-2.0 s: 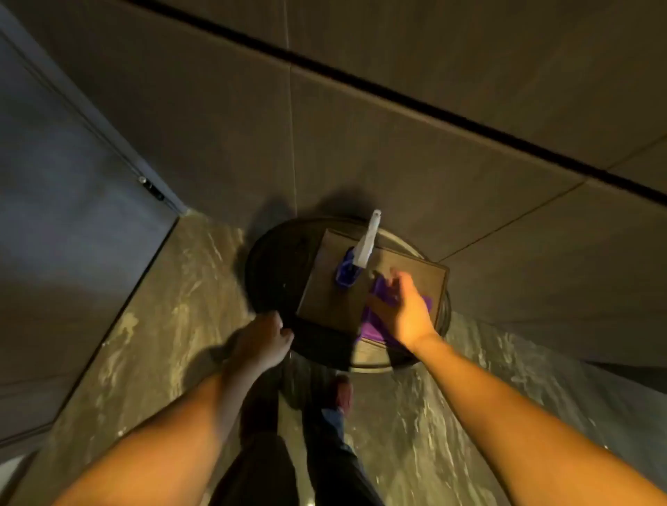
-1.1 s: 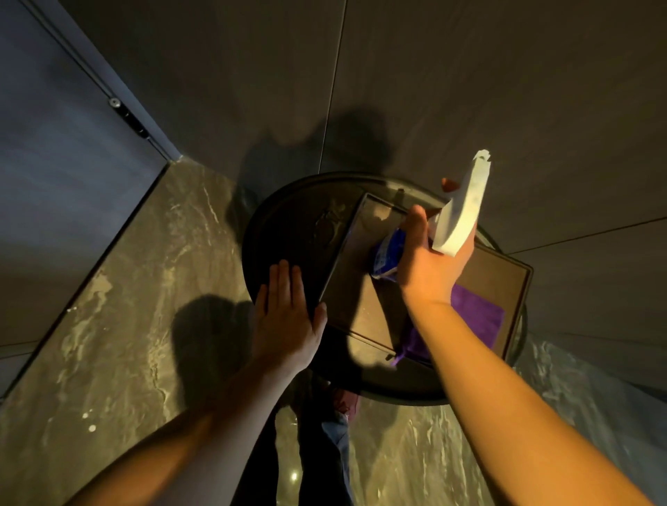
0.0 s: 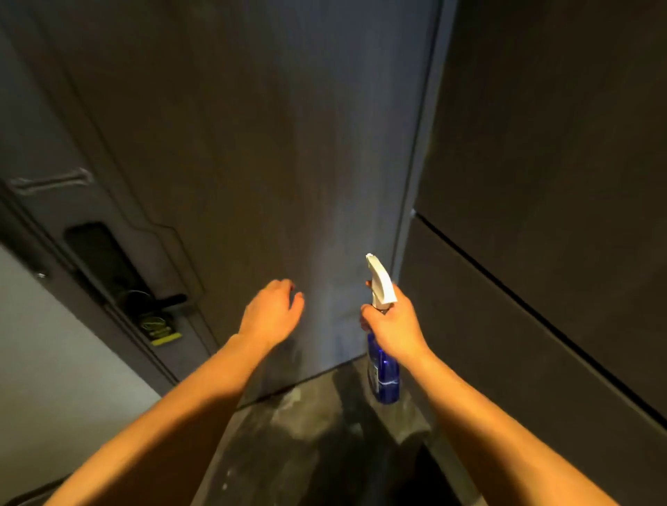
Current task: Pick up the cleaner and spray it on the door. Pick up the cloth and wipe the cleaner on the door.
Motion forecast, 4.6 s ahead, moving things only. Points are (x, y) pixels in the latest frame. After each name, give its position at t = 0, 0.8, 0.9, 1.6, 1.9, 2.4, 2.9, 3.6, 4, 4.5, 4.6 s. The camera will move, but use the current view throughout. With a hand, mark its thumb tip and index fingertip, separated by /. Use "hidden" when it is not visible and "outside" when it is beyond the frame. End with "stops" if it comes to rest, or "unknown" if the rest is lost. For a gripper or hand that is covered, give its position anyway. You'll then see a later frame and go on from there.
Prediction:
blue spray bottle with white trigger: (382, 342) (212, 95) (212, 82) (271, 72) (269, 79) (259, 97) (319, 183) (502, 408) (514, 449) (490, 453) (490, 452)
left hand: (299, 294)/(292, 297) (131, 41)/outside (138, 44)/outside (137, 43)/outside (135, 40)/outside (131, 48)/outside (259, 175)/(259, 166) (413, 407)/(402, 398) (455, 478)/(443, 455) (457, 505)/(443, 454) (458, 504)/(444, 453)
right hand: (367, 314)/(365, 294) (173, 20)/(180, 22) (172, 10)/(178, 10) (249, 9)/(255, 19) (244, 24)/(244, 19) (235, 41)/(241, 33) (302, 132)/(309, 127) (500, 360)/(519, 362) (511, 410)/(532, 412) (488, 425)/(508, 426) (488, 425)/(507, 426)

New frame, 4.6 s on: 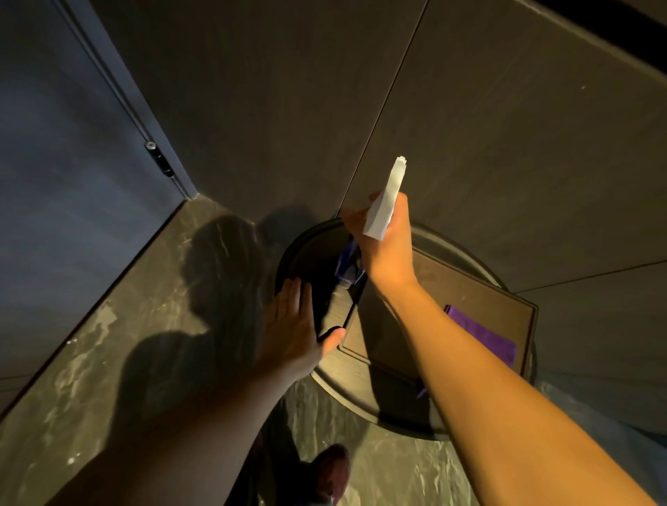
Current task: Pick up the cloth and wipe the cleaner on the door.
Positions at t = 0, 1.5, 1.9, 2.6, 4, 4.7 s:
purple cloth: (479, 339) (498, 378) (514, 388) hidden hidden hidden
left hand: (345, 325)/(307, 277) (463, 331)/(460, 318) (467, 336)/(465, 330) unknown
right hand: (347, 209)/(372, 195) (507, 364)/(505, 344) (511, 362)/(517, 354) (630, 291)/outside unknown

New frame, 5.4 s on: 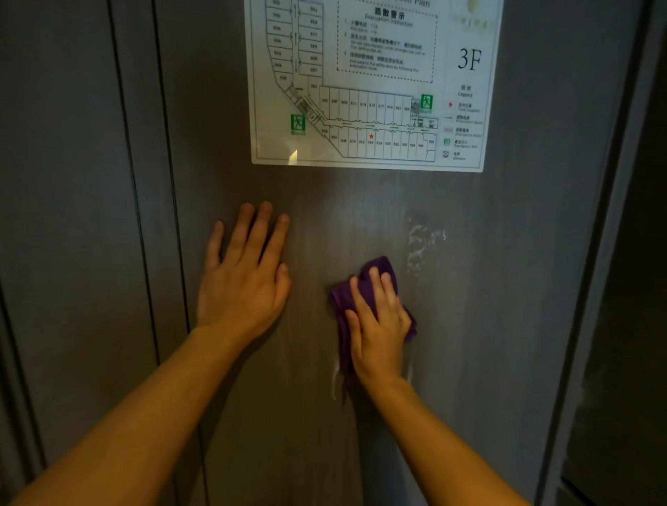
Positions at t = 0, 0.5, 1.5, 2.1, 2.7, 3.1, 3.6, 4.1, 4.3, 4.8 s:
purple cloth: (370, 297) (432, 223) (391, 307) (334, 317) (393, 383) (405, 366) (391, 458) (334, 430) (335, 467) (403, 432)
left hand: (283, 263)/(276, 214) (283, 263)/(274, 216) (269, 350)/(259, 302) (265, 368)/(253, 327) (271, 401)/(255, 359) (273, 427)/(259, 391) (273, 452)/(257, 418) (272, 469)/(257, 437) stops
right hand: (352, 307)/(357, 276) (417, 201)/(431, 177) (378, 304)/(396, 272) (306, 319)/(325, 284) (386, 381)/(407, 352) (376, 356)/(399, 331) (388, 455)/(400, 423) (306, 436)/(323, 402) (310, 473)/(327, 441) (390, 430)/(405, 399)

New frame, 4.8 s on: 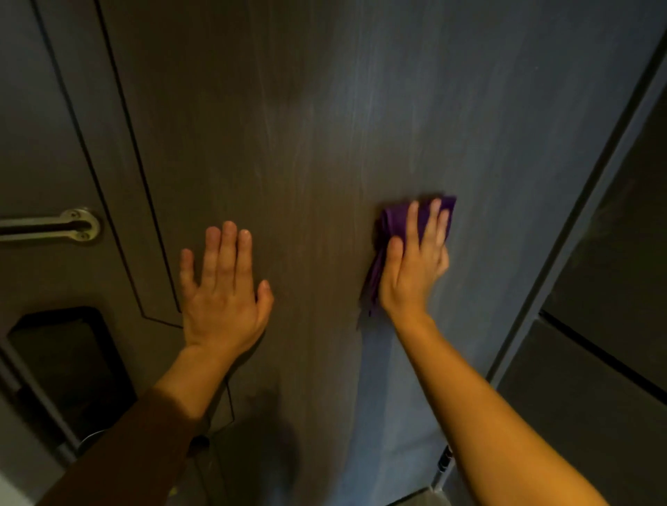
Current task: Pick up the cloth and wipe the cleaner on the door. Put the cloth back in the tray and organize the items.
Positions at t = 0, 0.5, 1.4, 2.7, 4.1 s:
purple cloth: (411, 238) (394, 213) (408, 425) hidden outside
left hand: (259, 277)/(233, 228) (258, 276)/(232, 229) (413, 400)/(427, 407) unknown
right hand: (396, 233)/(414, 205) (358, 213)/(387, 180) (405, 421)/(418, 373) unknown

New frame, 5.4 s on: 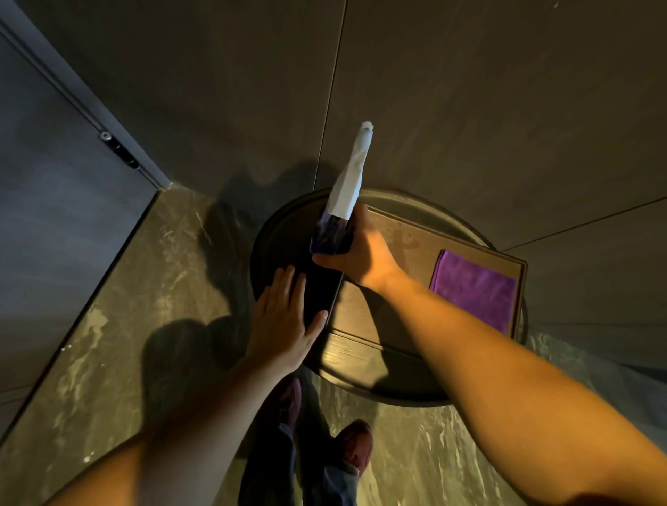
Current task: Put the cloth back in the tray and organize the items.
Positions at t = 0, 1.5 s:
blue spray bottle with white trigger: (336, 219) (426, 255)
right hand: (319, 261)/(342, 213) (392, 293)/(407, 263)

